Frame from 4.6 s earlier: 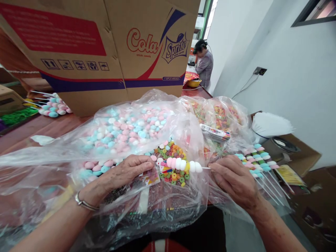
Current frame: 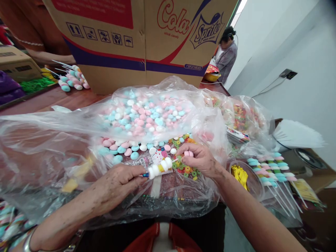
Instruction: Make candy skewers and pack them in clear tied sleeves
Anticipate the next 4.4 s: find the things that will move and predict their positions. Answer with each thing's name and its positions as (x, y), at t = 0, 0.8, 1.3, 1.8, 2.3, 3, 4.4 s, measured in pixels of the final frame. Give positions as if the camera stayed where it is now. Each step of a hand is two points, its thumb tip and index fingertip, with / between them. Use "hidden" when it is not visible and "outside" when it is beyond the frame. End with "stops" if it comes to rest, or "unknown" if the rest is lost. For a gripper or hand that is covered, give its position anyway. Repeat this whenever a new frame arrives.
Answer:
pink and white marshmallow skewer: (161, 168) (164, 169) (164, 170) (163, 170) (162, 171) (166, 160) (173, 137)
pair of pink marshmallows: (188, 154) (185, 152) (185, 159) (184, 160) (181, 159) (180, 154) (177, 120)
small gummy rings: (175, 159) (174, 158) (177, 162) (176, 163) (175, 162) (175, 156) (175, 127)
left hand: (144, 178)/(140, 189) (151, 181)/(144, 193) (151, 180)/(144, 192) (150, 181)/(143, 192) (149, 182)/(141, 192) (151, 170)/(151, 176) (173, 154)/(175, 157)
right hand: (182, 161)/(178, 157) (181, 156)/(174, 152) (182, 163)/(177, 159) (183, 162)/(178, 159) (181, 161)/(178, 156) (181, 154)/(174, 148) (171, 165)/(168, 159)

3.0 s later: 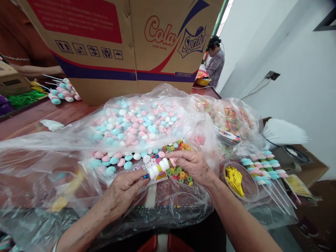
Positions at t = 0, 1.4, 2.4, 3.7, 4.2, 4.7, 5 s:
pink and white marshmallow skewer: (160, 168) (165, 145) (185, 139) (192, 160) (189, 172) (184, 183) (185, 174)
clear printed candy sleeve: (136, 170) (136, 170) (149, 177) (151, 169) (147, 171) (152, 173) (151, 176)
pair of pink marshmallows: (173, 162) (168, 128) (176, 124) (176, 153) (174, 167) (170, 188) (167, 172)
small gummy rings: (169, 163) (166, 134) (179, 130) (184, 157) (181, 170) (177, 186) hidden
left hand: (145, 179)/(146, 186) (166, 162)/(168, 165) (167, 168)/(167, 172) (156, 174)/(153, 182) (153, 170)/(152, 183) (159, 178)/(153, 187) (164, 173)/(160, 181)
right hand: (173, 161)/(167, 155) (165, 173)/(161, 167) (197, 164)/(192, 164) (214, 170)/(206, 170) (218, 175)/(209, 175) (212, 175)/(209, 182) (208, 175)/(206, 184)

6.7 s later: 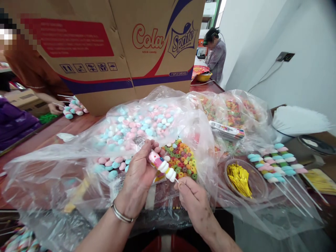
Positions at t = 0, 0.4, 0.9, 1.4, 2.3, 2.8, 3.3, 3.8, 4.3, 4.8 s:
pink and white marshmallow skewer: (163, 166) (163, 166) (158, 166) (163, 165) (157, 160) (157, 160) (150, 193) (158, 188) (164, 184) (163, 183)
clear printed candy sleeve: (149, 153) (153, 152) (156, 163) (161, 163) (154, 156) (155, 159) (150, 193) (158, 188) (164, 184) (163, 183)
pair of pink marshmallows: (154, 157) (152, 156) (149, 156) (151, 151) (148, 152) (146, 153) (137, 201) (145, 199) (151, 197) (157, 195)
left hand: (152, 142)/(154, 143) (162, 144)/(159, 147) (150, 141)/(153, 145) (166, 147)/(162, 155) (166, 152)/(165, 166) (155, 157)/(161, 150) (174, 190)/(175, 197) (167, 185)/(181, 185) (177, 168)/(173, 175) (176, 168)/(169, 174)
right hand: (180, 183)/(176, 193) (176, 182)/(173, 192) (172, 180)/(171, 189) (176, 181)/(173, 190) (174, 174)/(170, 165) (173, 171)/(167, 174) (172, 180)/(172, 180) (181, 185)/(190, 195) (241, 173)/(239, 176) (243, 173)/(238, 171)

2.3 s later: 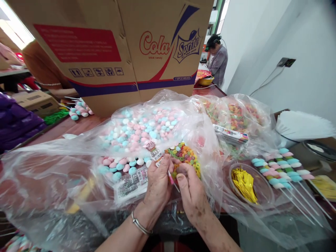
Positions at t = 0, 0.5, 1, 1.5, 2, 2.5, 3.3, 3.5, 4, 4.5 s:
pink and white marshmallow skewer: (161, 162) (162, 161) (155, 195) (163, 190) (169, 186) (168, 185) (169, 186) (170, 186) (189, 203) (177, 199)
clear printed candy sleeve: (159, 158) (160, 161) (155, 195) (163, 190) (169, 186) (168, 185) (169, 186) (170, 186) (189, 203) (177, 199)
pair of pink marshmallows: (153, 154) (151, 155) (143, 202) (150, 201) (156, 199) (162, 197) (163, 197) (164, 198) (179, 215) (169, 216)
gold twist tie: hidden hidden hidden hidden hidden hidden hidden hidden (207, 182) (186, 178)
left hand: (171, 154)/(170, 168) (160, 158)/(166, 152) (179, 192)/(180, 199) (171, 187)/(185, 187) (181, 170)/(177, 177) (181, 170)/(174, 176) (181, 172)/(177, 179) (183, 173)/(179, 180) (200, 188)/(199, 196) (188, 179)/(185, 180)
right hand: (178, 176)/(174, 168) (178, 174)/(171, 176) (177, 182)/(176, 183) (185, 187)/(195, 198) (245, 177)/(243, 180) (248, 177)/(242, 175) (252, 176)/(247, 179) (253, 170)/(250, 175) (203, 173)/(199, 174) (191, 177)/(189, 185)

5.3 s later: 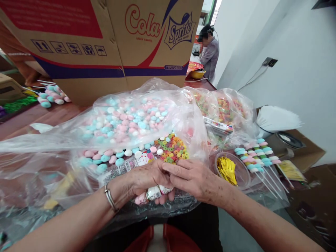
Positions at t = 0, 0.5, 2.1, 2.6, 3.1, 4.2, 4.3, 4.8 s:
blue, pink and white marshmallow skewer: (247, 160) (247, 160) (247, 160) (247, 160) (247, 160) (247, 160) (248, 156) (280, 161)
clear printed candy sleeve: hidden hidden (130, 174) (139, 169) (147, 171) (153, 173) (153, 173) (153, 170)
left hand: (177, 188)/(176, 193) (170, 168)/(176, 168) (104, 176)/(102, 170) (133, 160)/(135, 159) (154, 168)/(155, 171) unknown
right hand: (174, 183)/(171, 181) (177, 160)/(174, 164) (153, 192)/(152, 204) (156, 198)/(156, 209) (167, 166)/(163, 169) (255, 157)/(251, 154) (261, 164)/(256, 164) (286, 178)/(283, 173)

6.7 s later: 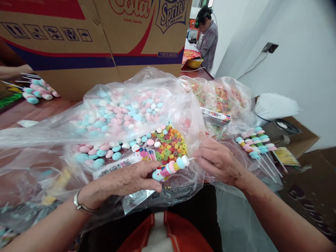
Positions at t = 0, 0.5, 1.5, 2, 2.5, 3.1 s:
blue, pink and white marshmallow skewer: (171, 168) (169, 168) (159, 180) (157, 181) (157, 172) (152, 181)
clear printed candy sleeve: (145, 190) (149, 185) (150, 191) (153, 187) (156, 175) (148, 186)
left hand: (163, 187)/(167, 176) (167, 186)/(167, 180) (173, 192)/(172, 182) (169, 153)/(170, 177) (165, 147)/(165, 160) (164, 162)/(166, 182)
right hand: (197, 158)/(196, 164) (194, 160)/(195, 166) (171, 174)/(177, 177) (171, 156)/(161, 145) (164, 158)/(168, 161) (169, 161)/(168, 169)

